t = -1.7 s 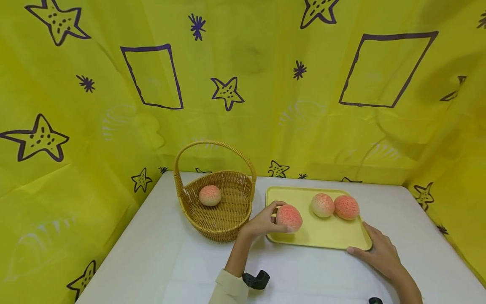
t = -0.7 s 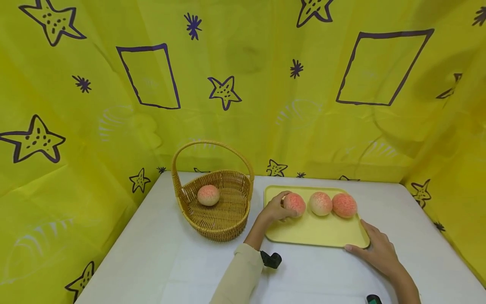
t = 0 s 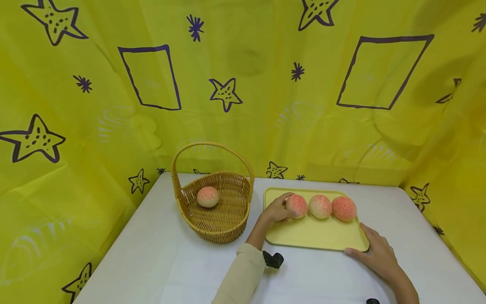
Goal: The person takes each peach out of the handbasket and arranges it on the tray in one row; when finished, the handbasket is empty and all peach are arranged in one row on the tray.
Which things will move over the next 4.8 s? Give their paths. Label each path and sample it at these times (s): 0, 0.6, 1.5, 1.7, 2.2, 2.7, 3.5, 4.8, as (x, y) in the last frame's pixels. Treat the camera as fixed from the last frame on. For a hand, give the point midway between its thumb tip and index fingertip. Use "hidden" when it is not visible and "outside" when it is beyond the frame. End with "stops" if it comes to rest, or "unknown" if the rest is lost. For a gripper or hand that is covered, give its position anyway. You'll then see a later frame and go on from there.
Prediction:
left hand: (300, 205) (302, 204) (301, 205) (300, 206) (297, 208) (292, 204) (238, 185) (212, 192)

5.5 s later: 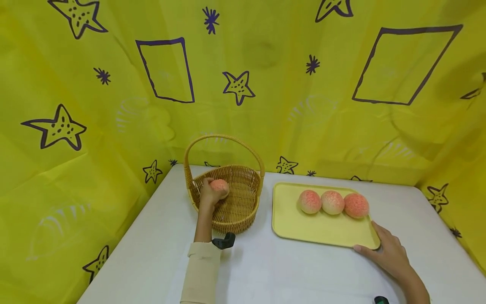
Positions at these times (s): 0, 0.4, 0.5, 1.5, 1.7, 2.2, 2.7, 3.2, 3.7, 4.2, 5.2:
pink and cream peach: (219, 188) (219, 189) (220, 189) (225, 189) (226, 189) (230, 188) (234, 186) (238, 190) (255, 195) (277, 205) (285, 202)
left hand: (222, 185) (222, 187) (223, 187) (228, 188) (230, 187) (234, 186) (238, 184) (244, 188) (263, 193) (286, 204) (293, 204)

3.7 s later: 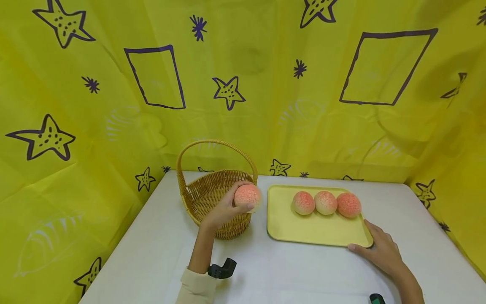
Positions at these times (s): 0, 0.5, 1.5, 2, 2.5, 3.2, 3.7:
pink and cream peach: (248, 198) (270, 207) (279, 204) (280, 201) stops
left hand: (256, 195) (279, 206) (286, 205) (288, 202) (288, 202) (287, 201) (284, 201)

